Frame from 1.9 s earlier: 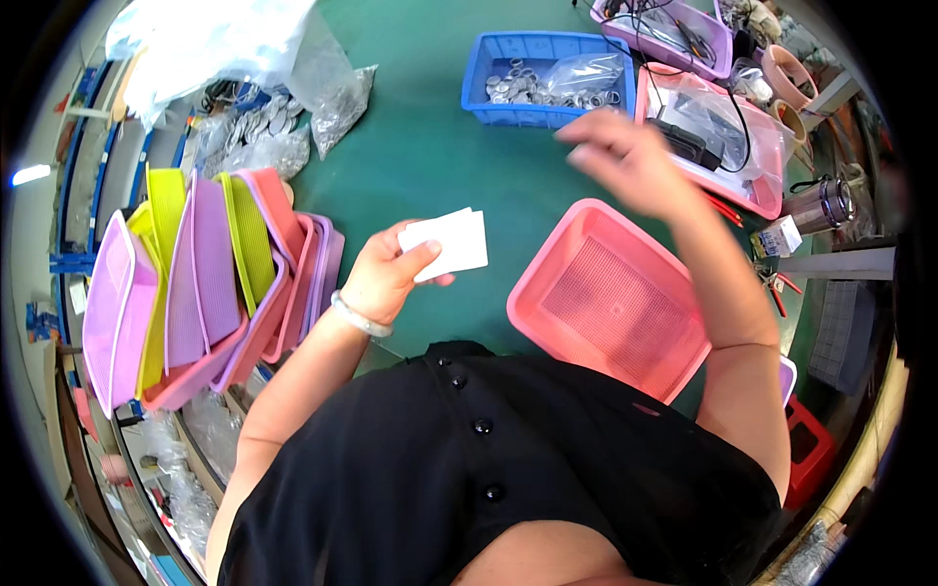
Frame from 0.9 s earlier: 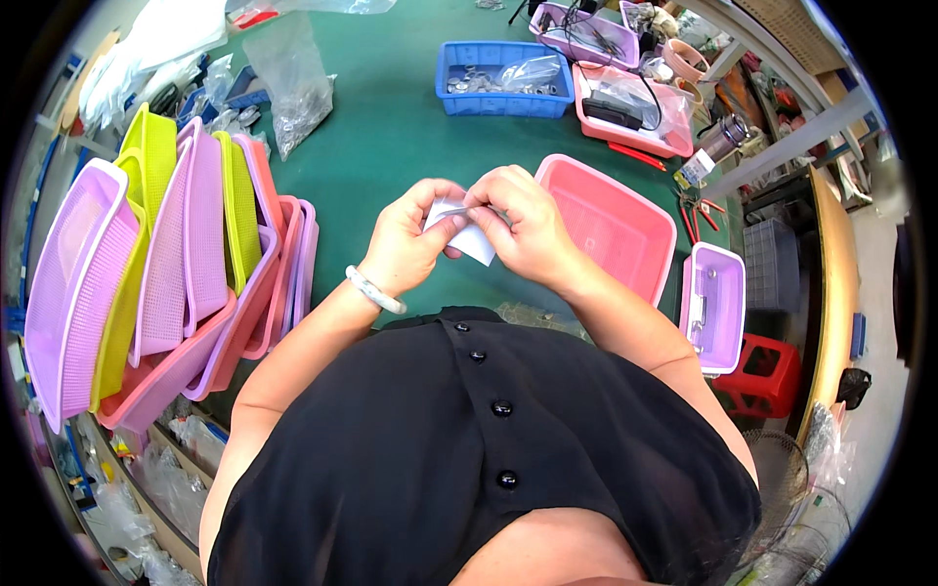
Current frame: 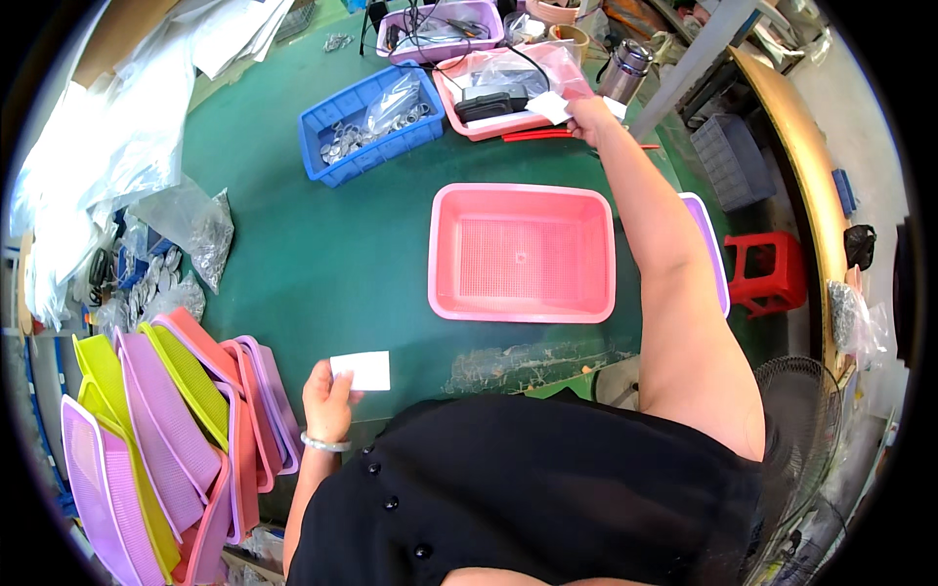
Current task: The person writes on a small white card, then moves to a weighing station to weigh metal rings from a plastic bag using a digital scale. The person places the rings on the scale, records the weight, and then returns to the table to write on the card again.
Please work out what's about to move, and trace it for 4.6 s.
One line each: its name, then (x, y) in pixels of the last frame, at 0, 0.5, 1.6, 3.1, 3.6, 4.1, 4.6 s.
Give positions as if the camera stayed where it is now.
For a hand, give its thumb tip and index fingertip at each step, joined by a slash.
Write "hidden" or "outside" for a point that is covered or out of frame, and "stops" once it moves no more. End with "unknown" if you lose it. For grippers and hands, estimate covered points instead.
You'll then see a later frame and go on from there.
white card: (362, 371) (365, 392) (373, 374) (389, 350) stops
red pen: (538, 138) (538, 138) (537, 149) (405, 353) stops
left hand: (348, 371)/(352, 365) (352, 390)/(354, 389) (365, 385)/(364, 382) (377, 351)/(370, 354) stops
right hand: (561, 110)/(559, 110) (558, 97)/(559, 101) (561, 144)/(557, 141) (388, 355)/(395, 351) (390, 356)/(396, 353) (394, 353)/(400, 352) (398, 349)/(402, 349)

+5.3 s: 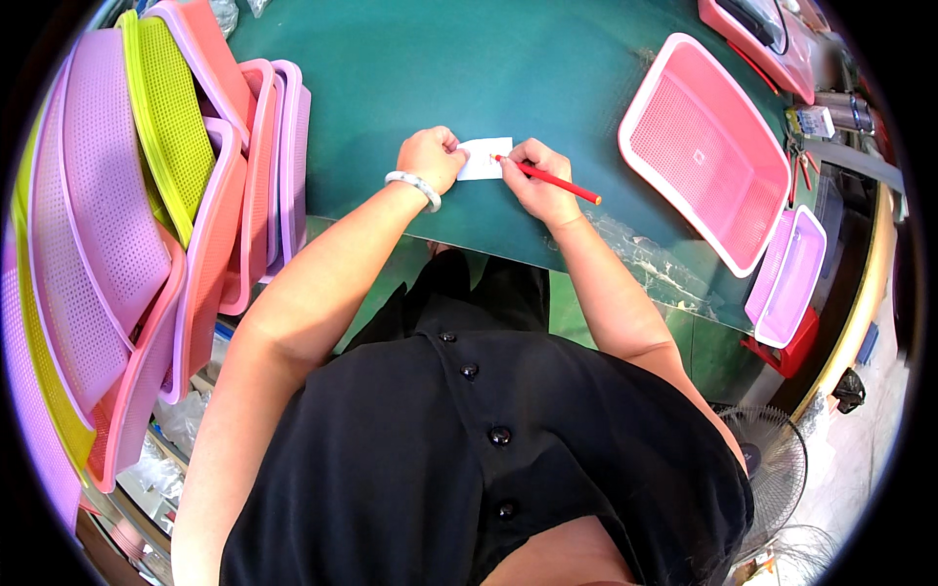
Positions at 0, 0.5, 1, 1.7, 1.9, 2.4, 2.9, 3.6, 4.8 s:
white card: (484, 158) (486, 157) (483, 160) (427, 157) (466, 161) (632, 374) (624, 569) (712, 567) hidden
red pen: (550, 179) (524, 198) (587, 217) (741, 79) (755, 80) hidden hidden hidden hidden
clear plastic bag of metal rings: (811, 430) (811, 430) (811, 430) (811, 430) (811, 430) (811, 430) (811, 430) (811, 430) (808, 455)
left hand: (464, 152)/(450, 152) (465, 154)/(451, 154) (455, 156)/(445, 153) (416, 169)/(408, 171) (456, 168)/(449, 161) (631, 343)/(635, 340) (641, 557)/(644, 558) (791, 524)/(800, 520) (818, 467)/(820, 468)
right hand: (503, 164)/(516, 168) (491, 183)/(501, 185) (555, 178)/(558, 169) (763, 101)/(760, 99) (770, 101)/(772, 96) (607, 409)/(616, 386) (618, 550)/(625, 544) (713, 540)/(712, 538) (813, 466)/(811, 466)

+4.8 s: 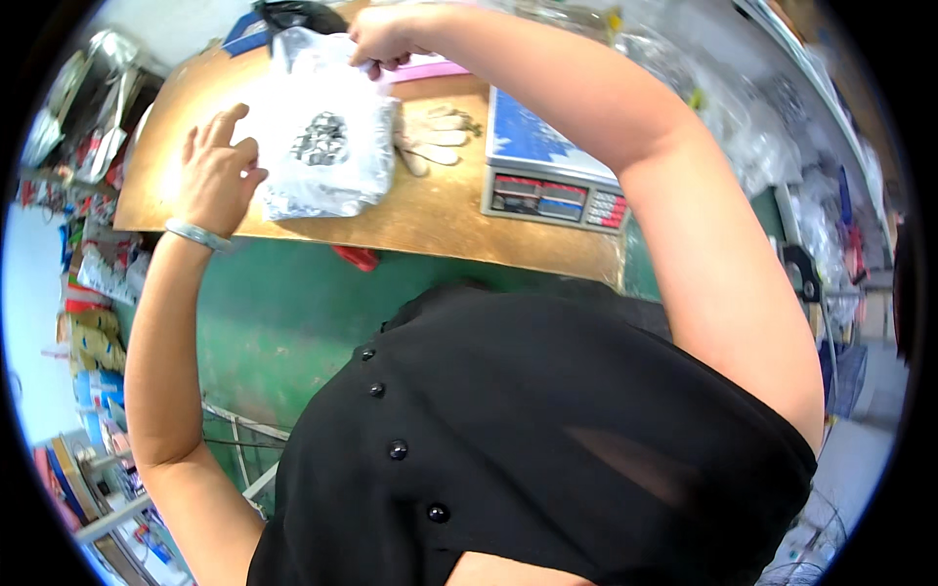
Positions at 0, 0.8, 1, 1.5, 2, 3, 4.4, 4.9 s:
white card: hidden (311, 154) (270, 166) hidden hidden hidden hidden hidden
clear plastic bag of metal rings: (328, 144) (309, 170) (271, 170) (303, 169) (307, 163) (252, 306) (498, 557) (435, 583)
left hand: (253, 175)/(242, 167) (238, 211)/(227, 202) (265, 227)/(206, 174) (323, 125)/(297, 111) (318, 267)/(297, 252) (451, 486)/(451, 483) (641, 501)/(641, 497) (574, 564)/(575, 561)
right hand: (349, 65)/(357, 69) (343, 129)/(354, 129) (367, 55)/(345, 47) (349, 155)/(324, 135) (293, 100)/(282, 109) (203, 230)/(208, 240) (462, 576)/(465, 570) outside

